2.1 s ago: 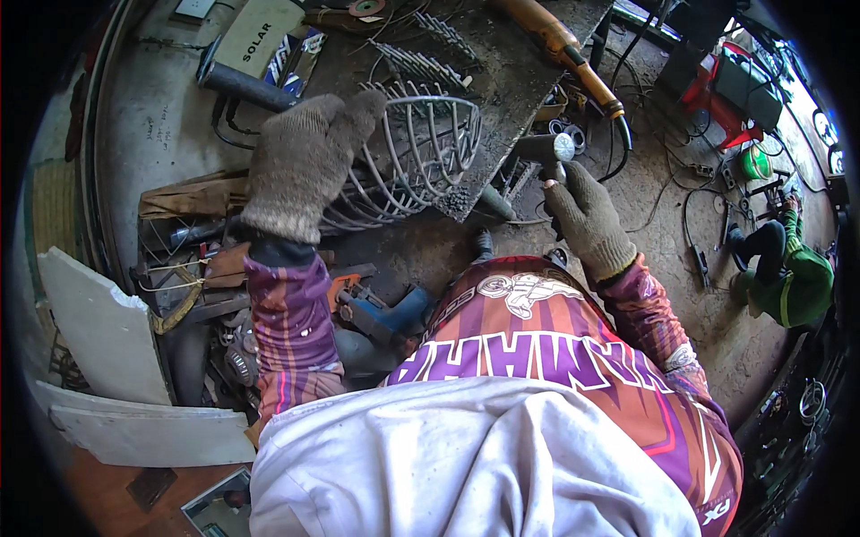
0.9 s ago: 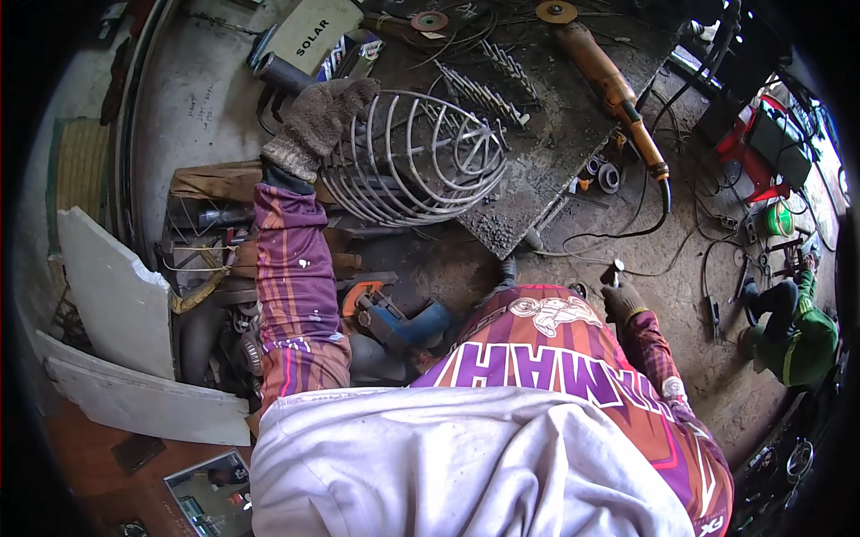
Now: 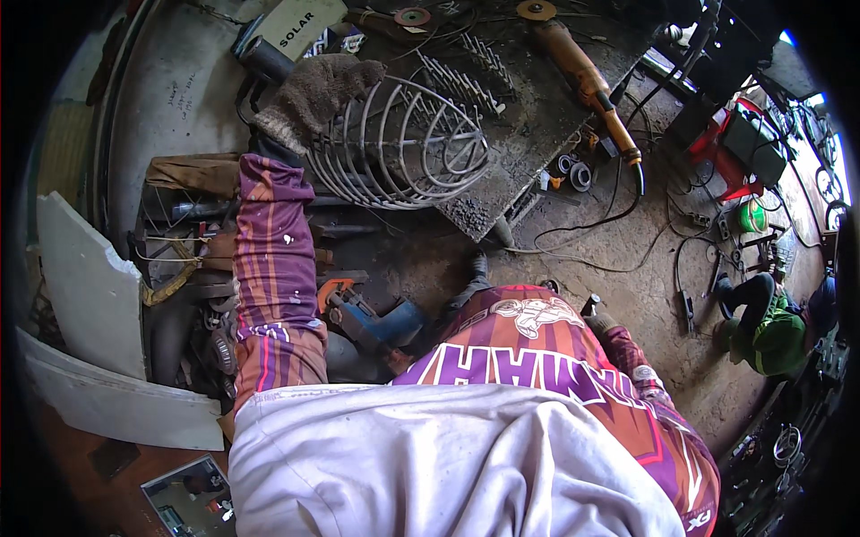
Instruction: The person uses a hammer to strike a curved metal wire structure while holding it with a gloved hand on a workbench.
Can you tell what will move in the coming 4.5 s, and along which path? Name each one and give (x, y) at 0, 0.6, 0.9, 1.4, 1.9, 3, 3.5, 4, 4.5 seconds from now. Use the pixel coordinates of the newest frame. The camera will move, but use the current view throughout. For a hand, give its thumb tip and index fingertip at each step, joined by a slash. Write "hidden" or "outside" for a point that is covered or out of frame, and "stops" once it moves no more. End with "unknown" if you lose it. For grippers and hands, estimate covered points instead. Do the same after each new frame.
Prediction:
curved metal wire cage: (399, 144) (384, 140) (383, 148) (374, 164) (368, 182) (415, 161) (434, 161) (421, 160) (414, 150)
steel hammer with cylindrical head: (591, 306) (592, 327) (591, 291) (547, 146) (439, 90) (510, 178) (596, 262) (500, 200) (504, 164)
left hand: (342, 83)/(350, 69) (320, 87)/(328, 72) (322, 96)/(330, 79) (312, 109)/(319, 117) (297, 167)/(300, 159) (372, 160)/(363, 156) (394, 168)/(382, 160) (381, 159)/(370, 155) (375, 164)/(360, 163)
right hand: (580, 329)/(585, 321) (582, 331)/(591, 330) (576, 309)/(585, 306) (525, 183)/(528, 169) (429, 125)/(438, 126) (487, 206)/(493, 158) (491, 253)/(496, 211) (474, 231)/(484, 188) (491, 226)/(491, 180)

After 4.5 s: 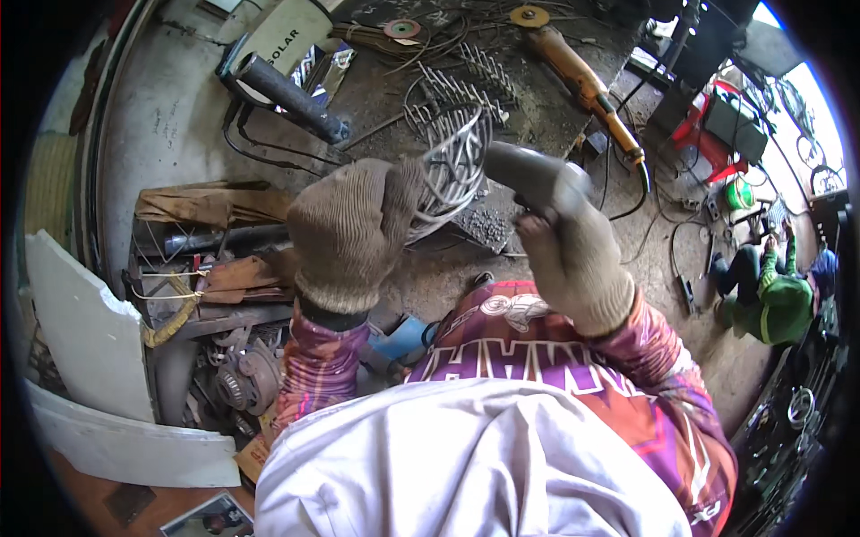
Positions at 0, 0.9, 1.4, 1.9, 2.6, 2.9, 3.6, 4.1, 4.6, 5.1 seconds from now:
curved metal wire cage: (449, 169) (439, 184) (441, 196) (442, 179) (439, 187) (443, 187) (465, 198) stops
steel hammer with cylindrical head: (537, 180) (517, 201) (498, 188) (524, 190) (579, 160) (594, 170) (568, 125) (559, 128) (556, 124) (564, 128)
left hand: (409, 185)/(391, 185) (401, 178)/(387, 180) (399, 184)/(387, 177) (392, 182)/(380, 181) (370, 175)/(356, 176) (377, 174)/(363, 173) (411, 162)/(406, 172) (407, 145)/(417, 165) (408, 153)/(414, 137) (407, 158)/(416, 144)
right hand: (529, 241)/(525, 196) (509, 249)/(507, 212) (502, 236)/(502, 199) (510, 228)/(511, 181) (556, 207)/(545, 163) (529, 218)/(536, 168) (547, 161)/(547, 149) (536, 158)/(539, 150) (536, 152)/(539, 148) (543, 159)/(543, 151)

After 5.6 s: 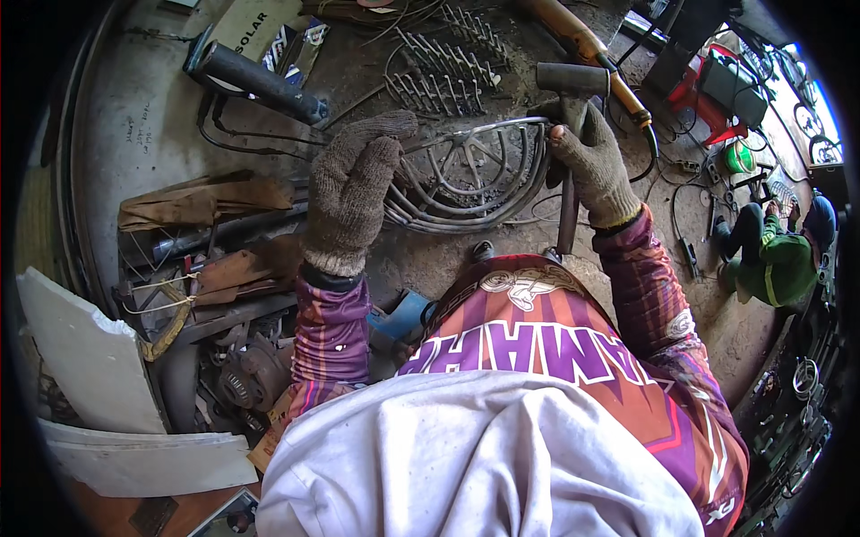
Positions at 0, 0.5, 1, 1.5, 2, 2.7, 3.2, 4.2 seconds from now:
curved metal wire cage: (465, 175) (465, 169) (453, 158) (450, 164) (451, 167) (453, 164) (454, 169) (458, 181)
steel hammer with cylindrical head: (572, 90) (569, 87) (558, 112) (547, 90) (546, 92) (542, 94) (550, 91) (597, 72)
left hand: (390, 144)/(400, 122) (392, 141)/(401, 126) (368, 120)/(373, 117) (349, 127)/(364, 124) (392, 142)/(390, 129) (381, 143)/(384, 138) (351, 122)/(384, 117) (416, 142)/(420, 107)
right hand: (549, 128)/(545, 114) (545, 122)/(541, 109) (549, 126)/(544, 132) (536, 111)/(545, 106) (534, 112)/(547, 107) (533, 116)/(546, 105) (537, 115)/(548, 107) (564, 128)/(572, 90)

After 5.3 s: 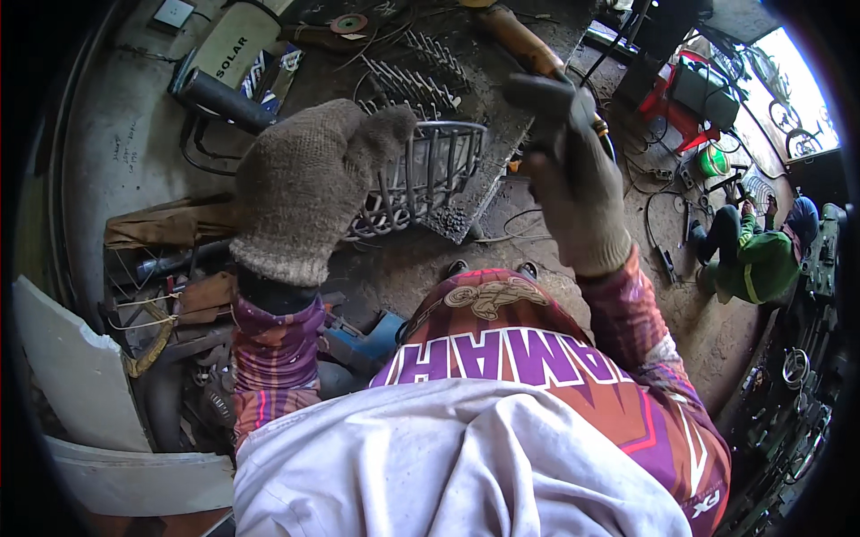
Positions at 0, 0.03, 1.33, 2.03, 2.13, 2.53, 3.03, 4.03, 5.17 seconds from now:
curved metal wire cage: (417, 175) (416, 172) (403, 170) (384, 168) (387, 172) (376, 161) (378, 164) (357, 186) (375, 172)
steel hammer with cylindrical head: (548, 105) (551, 118) (452, 170) (464, 172) (449, 170) (479, 154) (435, 168) (511, 107) (475, 96)
left hand: (410, 133)/(363, 145) (411, 130)/(359, 144) (409, 127)/(337, 148) (377, 125)/(315, 149) (385, 128)/(321, 153) (383, 127)/(316, 152) (379, 121)/(314, 149) (297, 132)/(299, 129) (312, 126)/(316, 112)
right hand: (513, 170)/(534, 113) (520, 175)/(538, 121) (473, 215)/(473, 154) (471, 211)/(469, 156) (466, 212)/(464, 158) (481, 208)/(478, 159) (455, 206)/(453, 159) (494, 148)/(492, 130) (467, 131)/(469, 132)

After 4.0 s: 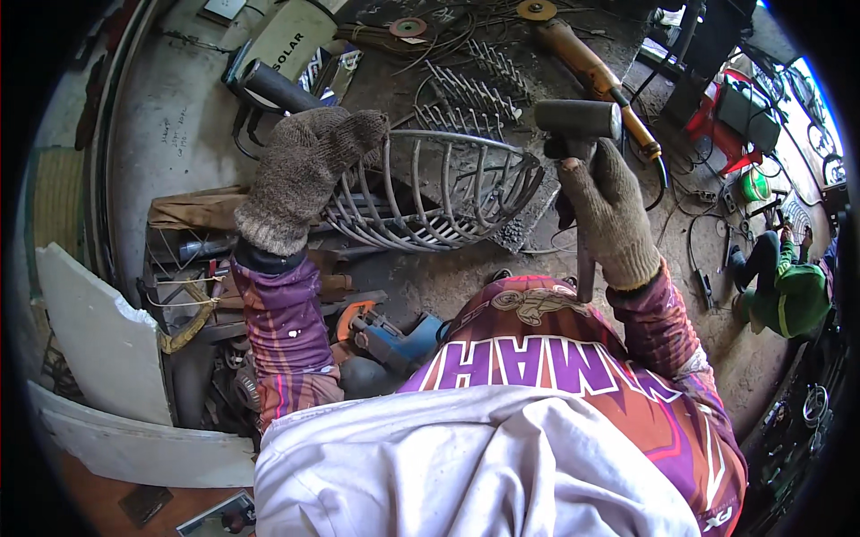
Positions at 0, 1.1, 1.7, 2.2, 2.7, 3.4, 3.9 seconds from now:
curved metal wire cage: (427, 191) (444, 178) (445, 184) (469, 162) (450, 176) (440, 178) (427, 183)
steel hammer with cylindrical head: (578, 128) (544, 114) (545, 112) (580, 123) (587, 110) (554, 211) (574, 197)
left hand: (372, 132)/(371, 128) (382, 127)/(386, 113) (343, 147)/(355, 142) (370, 221)/(349, 198) (334, 223)/(359, 200) (406, 268)/(415, 241) (400, 251)/(366, 195)
right hand: (562, 166)/(559, 148) (536, 147)/(536, 148) (538, 148)/(539, 147) (570, 134)/(555, 146) (556, 143)/(555, 122) (544, 241)/(537, 207) (560, 228)/(556, 193)

